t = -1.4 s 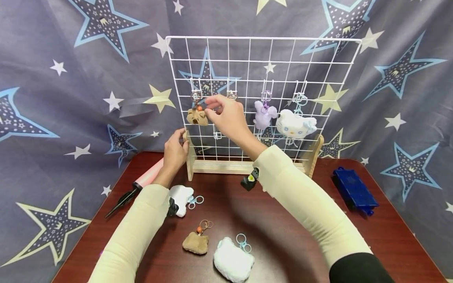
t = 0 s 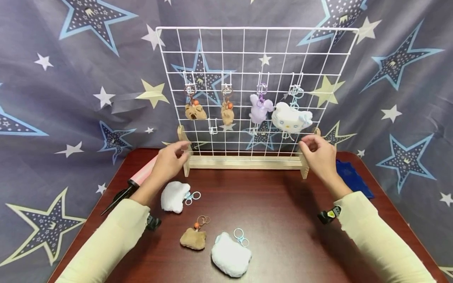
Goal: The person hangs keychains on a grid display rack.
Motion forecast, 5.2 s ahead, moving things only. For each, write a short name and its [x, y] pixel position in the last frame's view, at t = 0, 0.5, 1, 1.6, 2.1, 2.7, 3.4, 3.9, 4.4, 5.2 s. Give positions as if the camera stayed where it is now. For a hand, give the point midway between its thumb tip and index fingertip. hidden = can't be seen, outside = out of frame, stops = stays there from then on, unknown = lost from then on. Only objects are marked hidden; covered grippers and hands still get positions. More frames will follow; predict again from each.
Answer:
white plush cat keychain: [175, 197] [175, 197] [175, 197] [175, 197] [176, 206] [175, 206] [175, 209] [184, 202] [195, 196] [213, 177]
left hand: [185, 148] [196, 184] [195, 196] [193, 198] [192, 198] [190, 197] [189, 192] [194, 183] [199, 174] [206, 155]
right hand: [296, 141] [308, 154] [305, 159] stops

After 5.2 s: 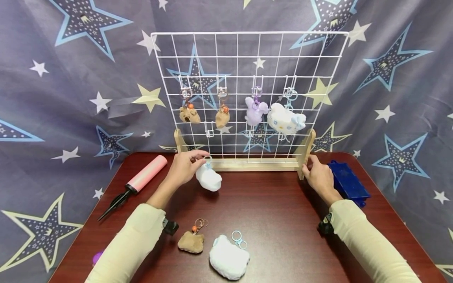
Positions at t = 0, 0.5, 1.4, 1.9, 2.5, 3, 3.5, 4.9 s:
white plush cat keychain: [209, 178] [207, 166] [209, 159] stops
left hand: [203, 157] [202, 144] [201, 137] [199, 137] [195, 151] [194, 167] [194, 188] [194, 219]

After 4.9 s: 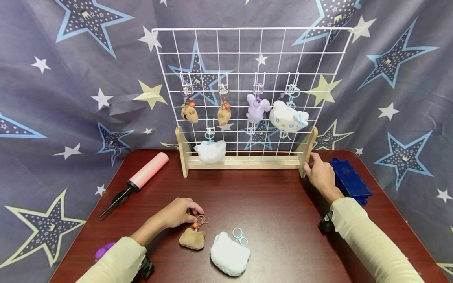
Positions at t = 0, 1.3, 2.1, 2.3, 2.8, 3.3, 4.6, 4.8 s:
brown plush keychain: [192, 239] [193, 238] [212, 218] [220, 211] [229, 199] [236, 187] [252, 157] [251, 155]
left hand: [195, 216] [195, 215] [209, 200] [213, 195] [223, 183] [230, 172] [246, 140] [247, 138]

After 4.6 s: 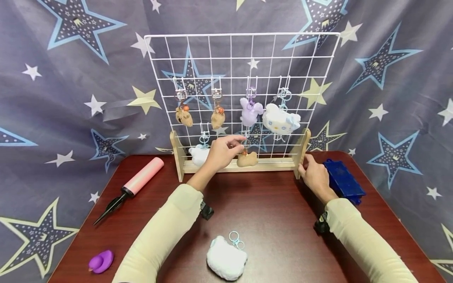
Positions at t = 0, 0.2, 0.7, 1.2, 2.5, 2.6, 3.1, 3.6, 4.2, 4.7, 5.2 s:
brown plush keychain: [247, 160] [246, 158] [245, 156] [244, 152] stops
left hand: [241, 142] [242, 140] [242, 139] [239, 137] [228, 174] [229, 181] [229, 211] [230, 230] [229, 234] [228, 233] [231, 226]

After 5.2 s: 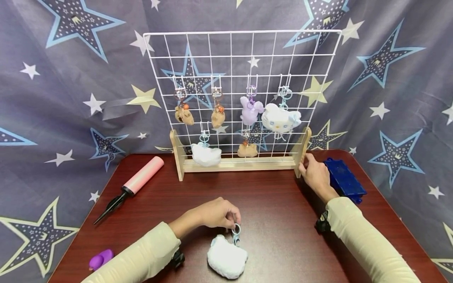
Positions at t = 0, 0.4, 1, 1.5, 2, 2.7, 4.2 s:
white plush cat keychain: [227, 257] [232, 244] [240, 225] [256, 201] [264, 189] [273, 177] [281, 160]
left hand: [231, 225] [235, 216] [243, 199] [253, 183] [260, 171] [274, 154] [270, 139]

